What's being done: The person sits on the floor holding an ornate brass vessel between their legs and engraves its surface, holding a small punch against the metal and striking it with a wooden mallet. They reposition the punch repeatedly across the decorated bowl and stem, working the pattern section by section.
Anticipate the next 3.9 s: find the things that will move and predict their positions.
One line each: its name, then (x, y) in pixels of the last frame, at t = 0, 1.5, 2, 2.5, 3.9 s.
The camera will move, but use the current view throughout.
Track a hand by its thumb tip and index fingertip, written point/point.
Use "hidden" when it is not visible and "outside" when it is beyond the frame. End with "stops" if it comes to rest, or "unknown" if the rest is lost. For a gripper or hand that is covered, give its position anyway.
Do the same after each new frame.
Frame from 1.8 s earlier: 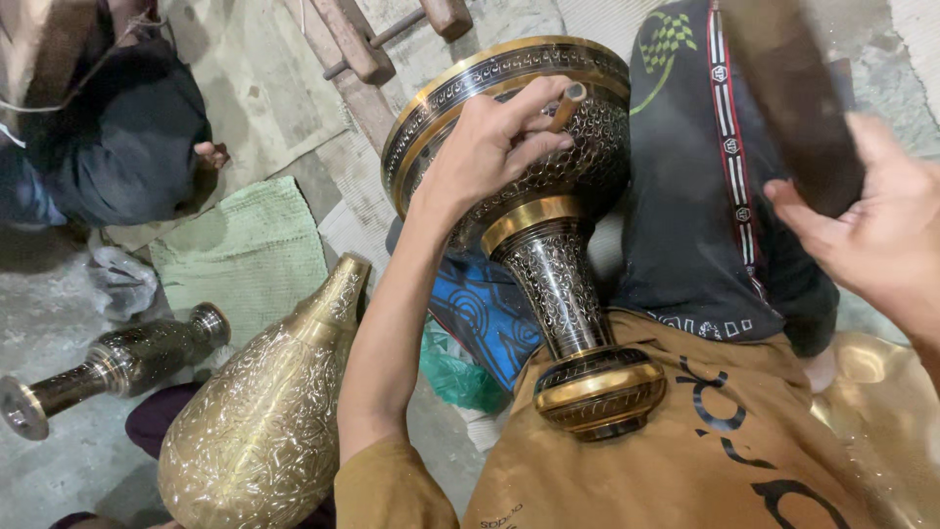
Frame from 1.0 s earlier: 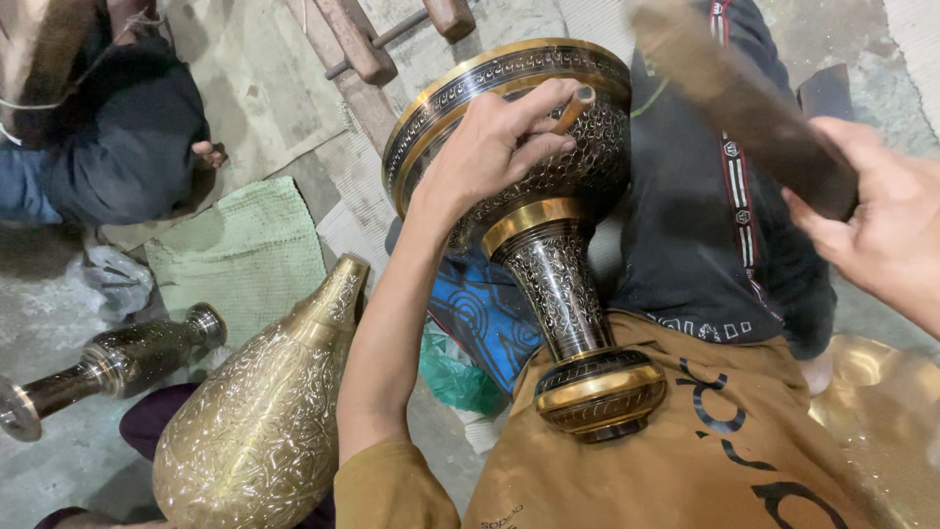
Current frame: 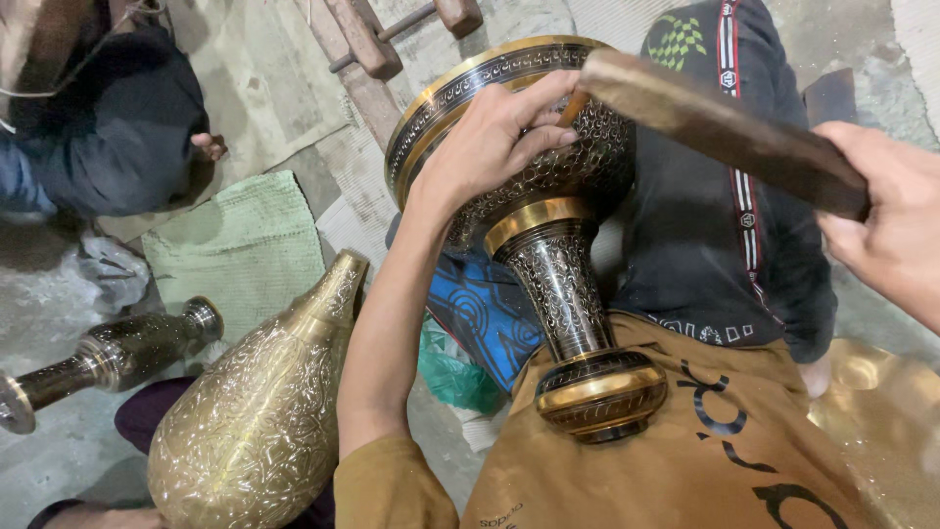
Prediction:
flat wooden mallet stick: (726, 132) (718, 205) (703, 214) (784, 184) (814, 165)
small orange engraving punch: (573, 107) (604, 143) (603, 148) (609, 143) (607, 134)
left hand: (576, 135)/(583, 69) (590, 165)/(616, 125) (588, 162)/(616, 132) (590, 158)/(626, 128) (588, 161)/(624, 112)
right hand: (808, 190)/(801, 140) (745, 274)/(772, 238) (738, 296)/(756, 248) (754, 290)/(789, 253) (766, 271)/(809, 231)

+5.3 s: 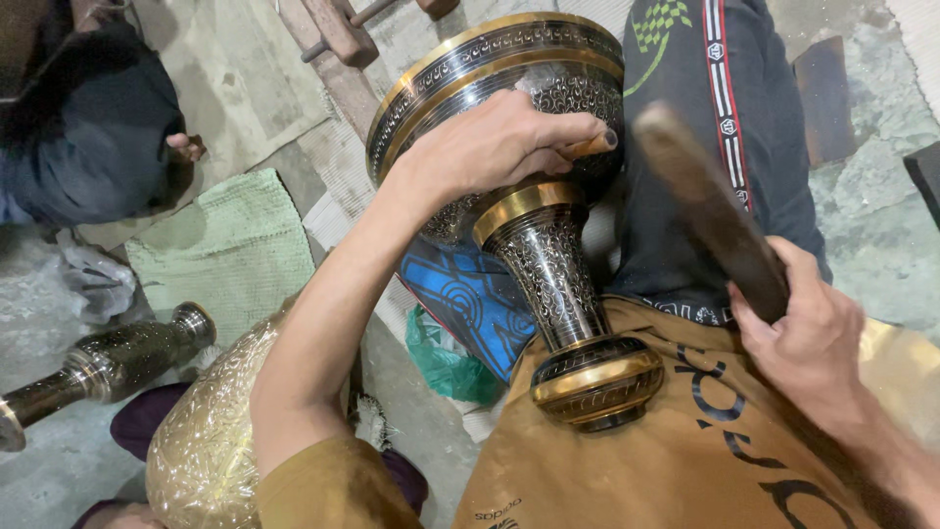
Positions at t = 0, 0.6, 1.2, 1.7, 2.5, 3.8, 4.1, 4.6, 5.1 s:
flat wooden mallet stick: (714, 210) (745, 208) (707, 218) (857, 152) (663, 181) (657, 112) (658, 114) (637, 146) (646, 141)
small orange engraving punch: (589, 145) (590, 145) (593, 140) (590, 129) (477, 166) (492, 176) (493, 173) hidden hidden
left hand: (572, 163)/(605, 139) (567, 163)/(603, 137) (570, 158)/(610, 127) (569, 153)/(601, 114) (505, 163)/(480, 146) (517, 161)/(499, 166) (518, 163)/(503, 171) (507, 163)/(506, 158) (508, 163)/(508, 160)
right hand: (735, 285)/(770, 239) (737, 297)/(779, 248) (741, 289)/(760, 237) (751, 273)/(792, 250) (734, 246)/(732, 180) (830, 125)/(761, 66) (820, 120)/(753, 62) (817, 130)/(748, 77) (841, 130)/(753, 75)

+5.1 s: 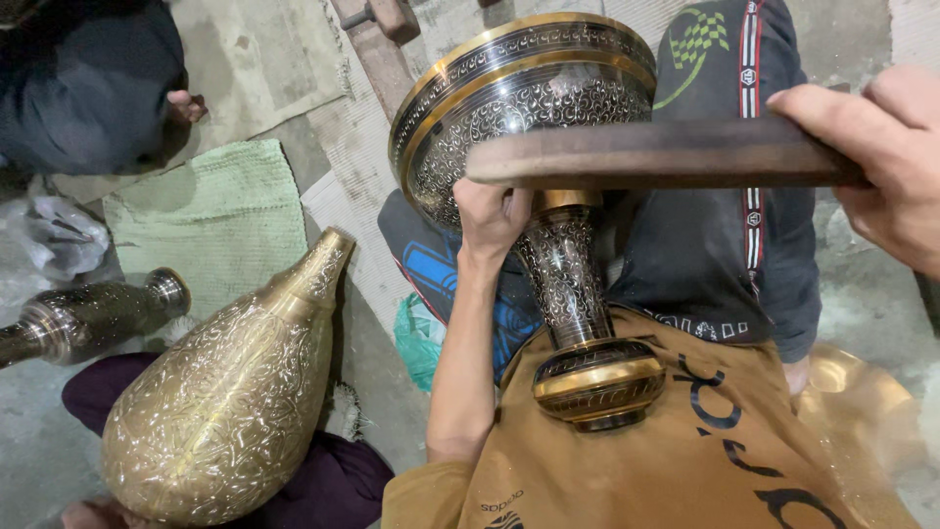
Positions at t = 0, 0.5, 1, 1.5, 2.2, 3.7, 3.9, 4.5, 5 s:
flat wooden mallet stick: (668, 156) (658, 150) (700, 121) (690, 128) (685, 129) (680, 138) stops
small orange engraving punch: hidden hidden (534, 167) (515, 154) (513, 164) hidden hidden hidden (524, 127)
left hand: (530, 161)/(532, 158) (528, 166)/(531, 155) (542, 167)/(536, 165) (540, 161)/(531, 150) (539, 160)/(521, 164) (530, 164)/(528, 162) (532, 163)/(531, 159) (532, 162)/(533, 161) (541, 147)/(535, 107)
right hand: (852, 167)/(780, 104) (834, 149)/(789, 96) (872, 156)/(803, 103) (840, 169)/(788, 107) (843, 155)/(798, 99) (848, 148)/(796, 90) (846, 149)/(791, 94) (853, 158)/(802, 97) (781, 196)/(768, 132)

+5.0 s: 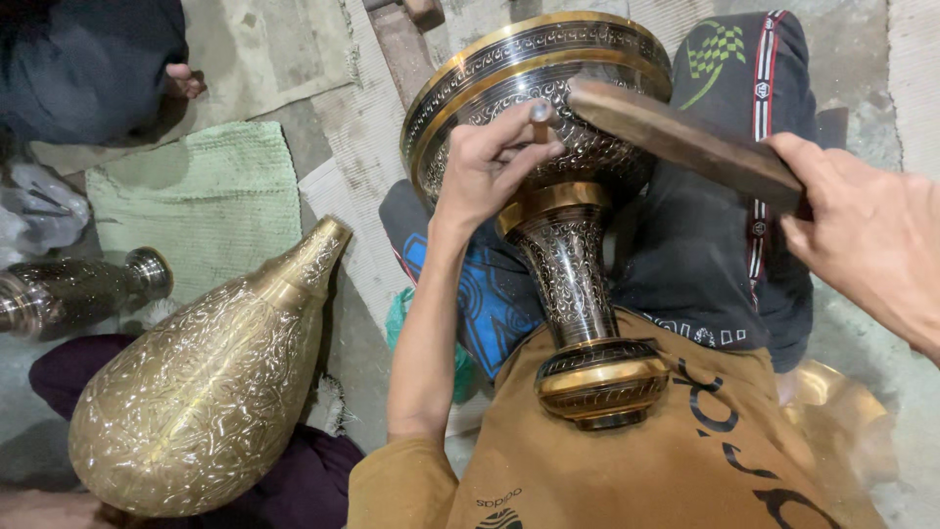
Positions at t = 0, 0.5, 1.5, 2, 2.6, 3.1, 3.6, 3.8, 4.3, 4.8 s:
flat wooden mallet stick: (690, 144) (700, 139) (701, 138) (709, 109) (709, 119) (725, 102) (699, 158) (709, 142) (730, 146) (782, 122)
small orange engraving punch: (540, 123) hidden hidden (541, 127) (541, 133) (543, 121) (563, 97) (568, 101) (576, 101) (582, 109)
left hand: (555, 145)/(554, 104) (555, 156)/(554, 137) (554, 151)/(552, 131) (553, 142)/(545, 113) (556, 140)/(538, 134) (554, 143)/(549, 91) (565, 132)/(577, 83) (565, 134)/(575, 91) (573, 136)/(582, 84) (574, 142)/(590, 96)
right hand: (786, 208)/(778, 145) (853, 174)/(826, 109) (866, 168)/(816, 99) (848, 163)/(818, 94) (858, 151)/(815, 87) (842, 173)/(822, 100) (783, 236)/(782, 168) (786, 220)/(778, 153) (806, 233)/(800, 165) (789, 216)/(818, 149)

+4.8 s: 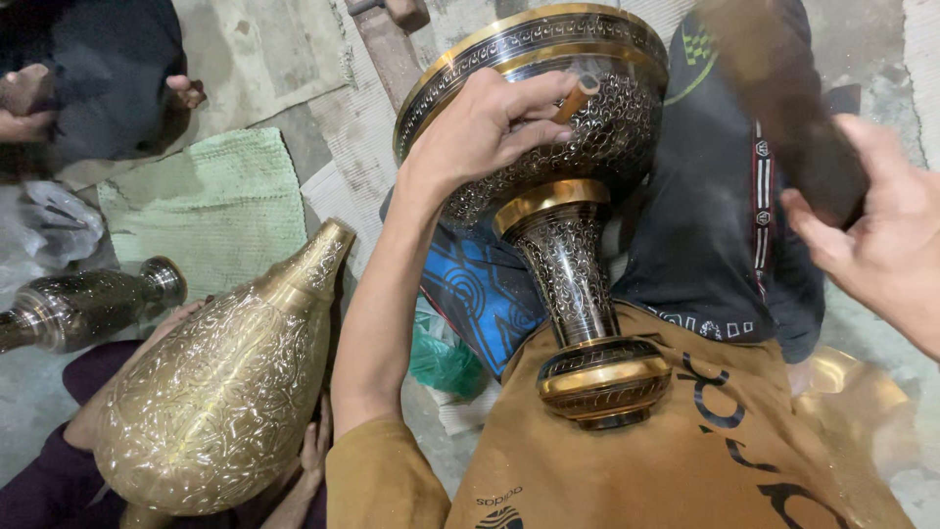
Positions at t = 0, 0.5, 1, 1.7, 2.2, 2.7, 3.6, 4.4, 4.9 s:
flat wooden mallet stick: (786, 103) (748, 106) (722, 133) (724, 126) (717, 154) (706, 170) (718, 166) (818, 99) (763, 108)
small orange engraving punch: (574, 100) (575, 96) (570, 101) (574, 96) (607, 82) (592, 79) (584, 70) stops
left hand: (568, 135)/(581, 86) (571, 131)/(578, 91) (574, 125)/(583, 78) (571, 127)/(587, 76) (593, 119)/(616, 71) (584, 115)/(605, 68) (577, 113)/(587, 54) (581, 108)/(597, 52) (581, 106)/(601, 55)
right hand: (795, 200)/(824, 129) (810, 184)/(827, 115) (804, 201)/(804, 130) (797, 213)/(788, 145) (768, 251)/(784, 175) (764, 250)/(773, 181) (788, 243)/(788, 178) (817, 193)/(851, 103) (811, 201)/(834, 126)

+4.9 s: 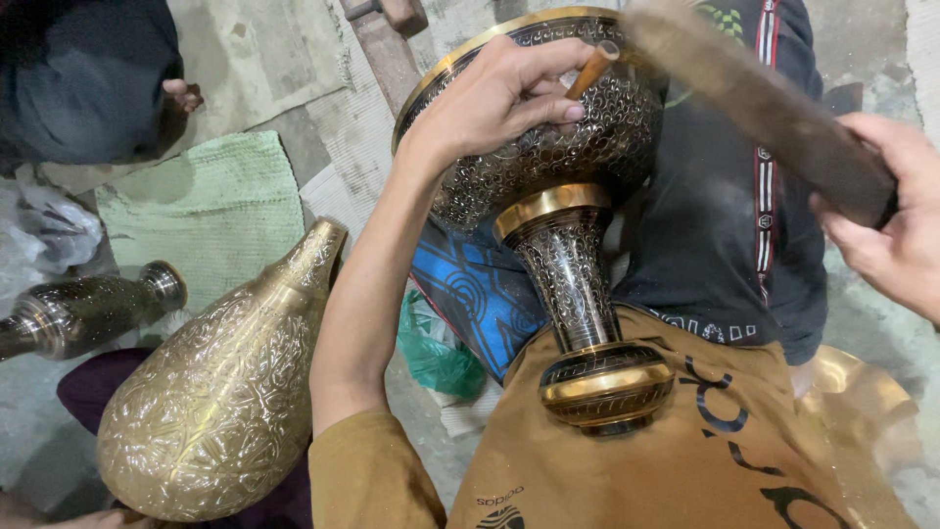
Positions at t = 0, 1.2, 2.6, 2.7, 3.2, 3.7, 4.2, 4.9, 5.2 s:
flat wooden mallet stick: (764, 109) (718, 103) (693, 22) (662, 1) (690, 10) (688, 17) outside (642, 8) (691, 16)
small orange engraving punch: (590, 71) (513, 91) (519, 95) (517, 88) (520, 89) (522, 91) (506, 87) (505, 100) (507, 84)
left hand: (582, 110)/(602, 59) (552, 78)/(507, 37) (556, 76)/(523, 41) (553, 79)/(514, 39) (556, 75)/(529, 50) (555, 75)/(530, 48) (542, 76)/(498, 24) (540, 89)/(506, 77) (548, 68)/(514, 45)
right hand: (812, 202)/(835, 127) (827, 166)/(789, 81) (842, 42)/outside (843, 39)/outside (844, 33)/outside (851, 30)/outside (849, 14)/outside (822, 10)/outside (858, 33)/outside

